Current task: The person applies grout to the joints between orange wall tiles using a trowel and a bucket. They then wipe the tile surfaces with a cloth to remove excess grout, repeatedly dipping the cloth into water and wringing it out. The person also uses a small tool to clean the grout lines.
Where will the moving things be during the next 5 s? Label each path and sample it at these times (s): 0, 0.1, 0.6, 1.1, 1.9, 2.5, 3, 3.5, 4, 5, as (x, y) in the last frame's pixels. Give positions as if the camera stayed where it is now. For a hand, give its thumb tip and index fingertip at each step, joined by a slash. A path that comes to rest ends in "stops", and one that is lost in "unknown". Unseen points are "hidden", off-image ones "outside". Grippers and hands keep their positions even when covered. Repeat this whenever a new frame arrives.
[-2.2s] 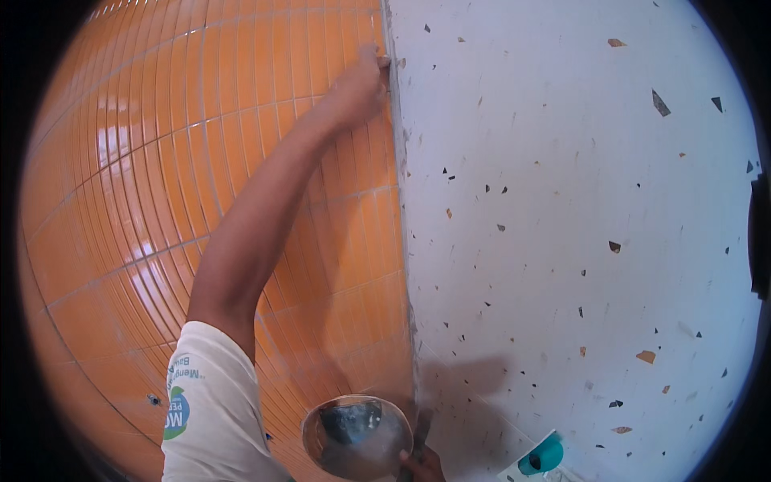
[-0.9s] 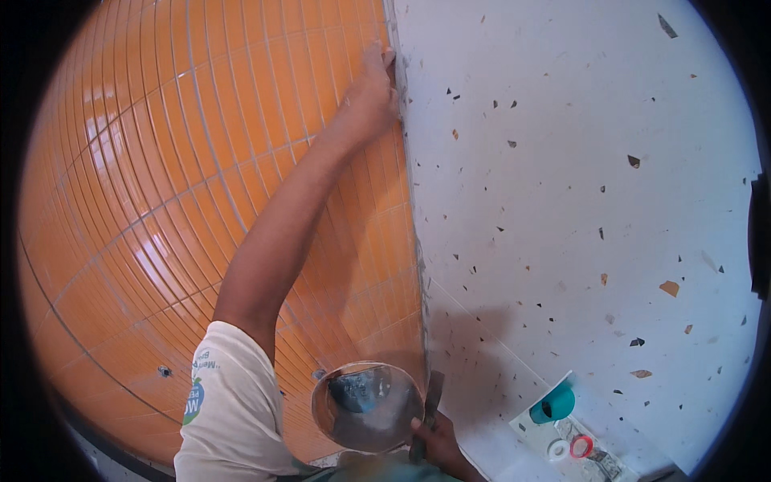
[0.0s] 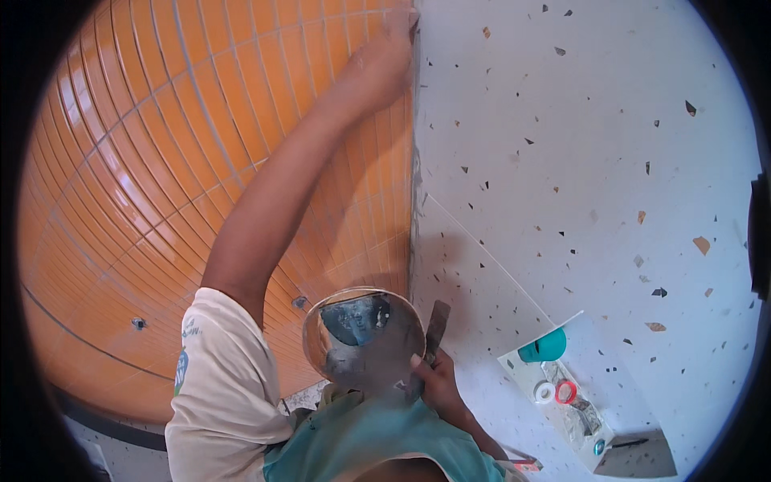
small orange grout bowl: (364, 339) (362, 342) (371, 347) (382, 355) (404, 358) (412, 350) (409, 339) (406, 343) (408, 351) (418, 375)
green-handled putty knife: (430, 346) (429, 349) (438, 357) (447, 368) (460, 376) (463, 377) (457, 371) (454, 372) (456, 377) (468, 394)
left hand: (423, 34)/(416, 9) (403, 67)/(402, 23) (404, 167)/(403, 132) (393, 246)/(395, 213) (410, 241)/(411, 214) (384, 258)/(387, 238) (382, 376)/(402, 361) (400, 389)/(415, 374) (386, 266)/(394, 242) (408, 236)/(412, 226)
right hand: (412, 358)/(408, 356) (412, 359)/(407, 357) (418, 368)/(414, 364) (430, 379)/(423, 371) (443, 383)/(440, 373) (448, 379)/(445, 374) (445, 370)/(442, 365) (443, 370)/(441, 367) (444, 376)/(441, 372) (456, 398)/(453, 394)

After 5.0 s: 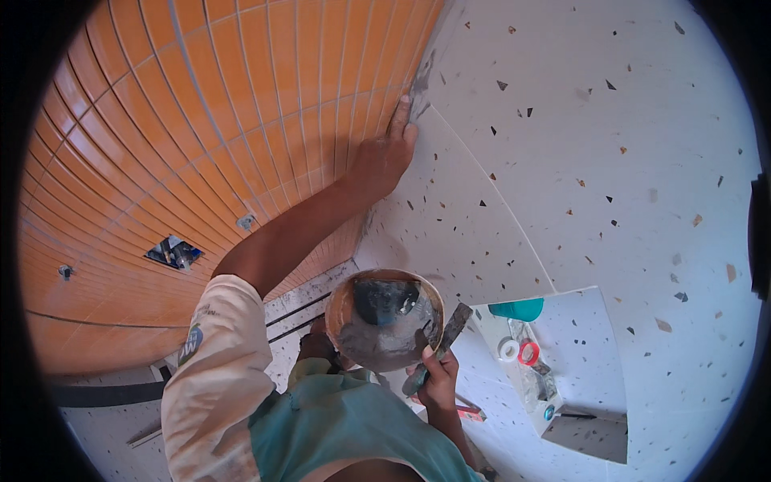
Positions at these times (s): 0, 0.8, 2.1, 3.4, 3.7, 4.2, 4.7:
small orange grout bowl: (384, 319) (391, 337) (392, 344) (398, 349) (397, 340) (376, 336) (365, 339)
green-handled putty knife: (440, 347) (445, 361) (443, 364) (446, 371) (440, 369) (423, 364) (410, 366)
left hand: (391, 153)/(399, 142) (395, 176)/(394, 168) (381, 216)/(385, 205) (367, 237)/(373, 220) (343, 285)/(345, 264) (370, 379)/(382, 365) (362, 385)/(372, 373)
right hand: (426, 351)/(422, 345) (431, 364)/(429, 352) (431, 368)/(428, 361) (435, 374)/(433, 365) (430, 368)/(427, 363) (412, 362)/(409, 355) (400, 364)/(397, 358)

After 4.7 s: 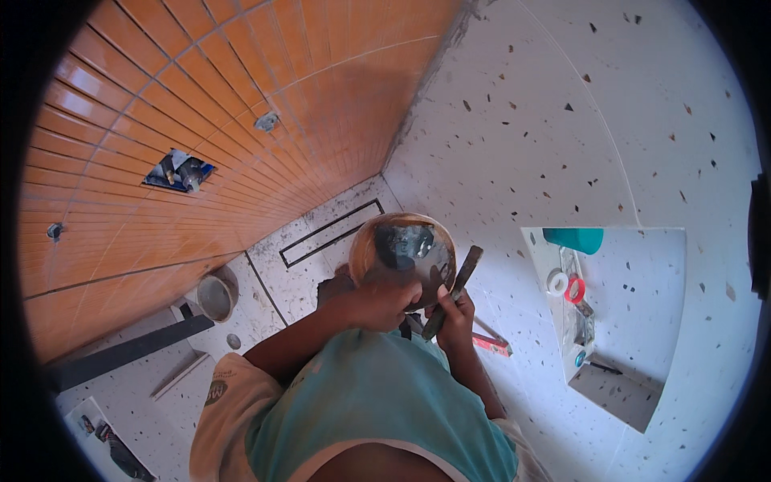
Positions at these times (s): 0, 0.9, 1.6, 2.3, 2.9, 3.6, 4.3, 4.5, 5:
small orange grout bowl: (404, 258) (384, 225) (386, 235) (388, 237) (386, 239) stops
green-handled putty knife: (453, 292) (413, 251) (408, 256) (411, 257) (410, 258) (411, 259) stops
left hand: (398, 313)/(410, 298) (375, 241)/(381, 227) (405, 110)/(409, 100) (409, 113)/(415, 89) (405, 113)/(414, 91) (406, 128)/(411, 106) (399, 136)/(406, 116) (399, 150)/(407, 130) (400, 150)/(404, 131)
right hand: (442, 289)/(438, 281) (403, 250)/(403, 245) (403, 253)/(401, 251) (404, 256)/(404, 253) (403, 257)/(403, 254) stops

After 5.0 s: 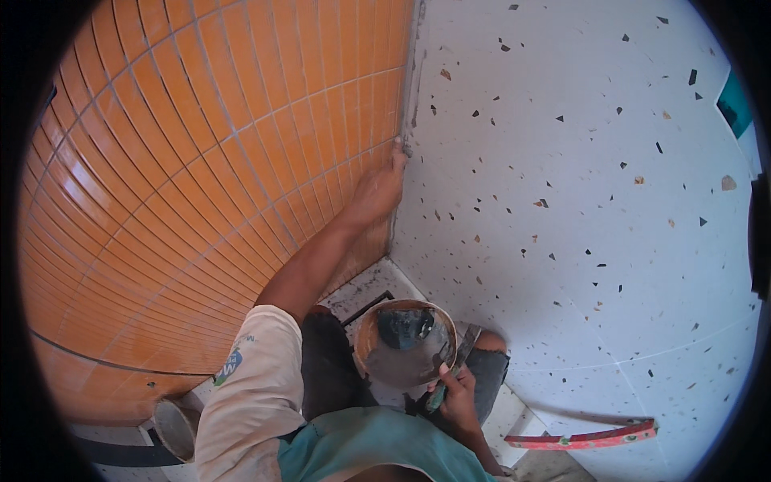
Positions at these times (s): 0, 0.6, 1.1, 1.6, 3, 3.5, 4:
small orange grout bowl: (405, 343) (408, 347) (416, 352) (416, 353) (431, 361) (433, 350) (382, 295)
green-handled putty knife: (455, 366) (456, 367) (463, 366) (464, 364) (476, 369) (482, 360) (434, 311)
left hand: (394, 177)/(395, 146) (388, 195)/(393, 166) (387, 245)/(392, 231) (396, 237)/(397, 230) (389, 254)/(386, 254) (397, 230)/(394, 231) (339, 287)/(344, 281)
right hand: (442, 367)/(441, 363) (444, 369)/(440, 366) (450, 370)/(449, 365) (451, 371)/(450, 366) (462, 375)/(458, 375) (469, 370)/(464, 372) (430, 310)/(427, 327)

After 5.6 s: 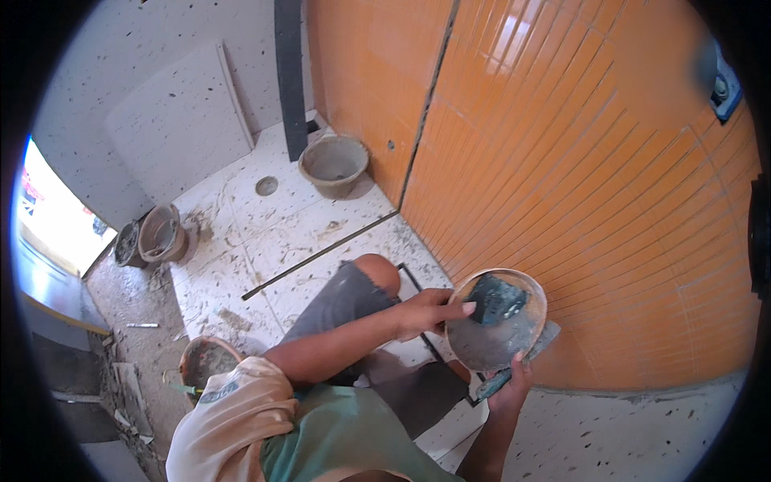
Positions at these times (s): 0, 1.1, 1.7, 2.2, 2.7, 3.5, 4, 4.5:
small orange grout bowl: (495, 321) (462, 298) (450, 278) (441, 255) (307, 117) (282, 171) (267, 201) (265, 189)
green-handled putty knife: (519, 361) hidden (424, 299) (437, 277) (310, 140) (281, 178) (262, 205) hidden
left hand: (471, 305)/(468, 308) (438, 287)/(445, 289) (420, 269)/(433, 278) (406, 243)/(428, 251) (262, 131)/(287, 131) (261, 177)/(270, 183) (251, 206)/(254, 211) (312, 156)/(306, 151)
right hand: (523, 348)/(518, 342) (466, 349)/(462, 325) (432, 313)/(443, 299) (443, 288)/(464, 275) (547, 219)/(554, 207) (620, 174)/(608, 183) (620, 156)/(607, 173) (602, 155)/(578, 164)

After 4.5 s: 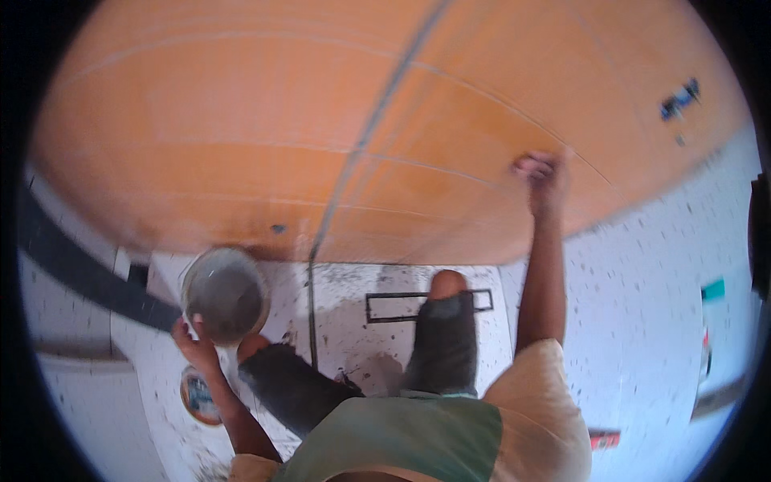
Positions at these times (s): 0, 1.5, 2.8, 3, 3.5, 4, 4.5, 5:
grey water bucket: (225, 295) (262, 312) stops
dark wet cloth: hidden hidden (273, 332) (259, 317) (276, 327) (250, 305) (267, 319) (252, 310)
left hand: (201, 326)/(186, 325) (291, 326)/(280, 320) (263, 317)/(256, 317) (268, 311)/(259, 309) (252, 314)/(259, 316) (246, 304)/(249, 297) (268, 318)/(254, 312) (250, 306)/(255, 307)
right hand: (565, 154)/(533, 158) (317, 271)/(310, 272) (258, 325)/(266, 327) (252, 315)/(262, 314) (269, 320)/(271, 312) (244, 304)/(252, 299) (264, 315)/(267, 309) (246, 300)/(254, 299)

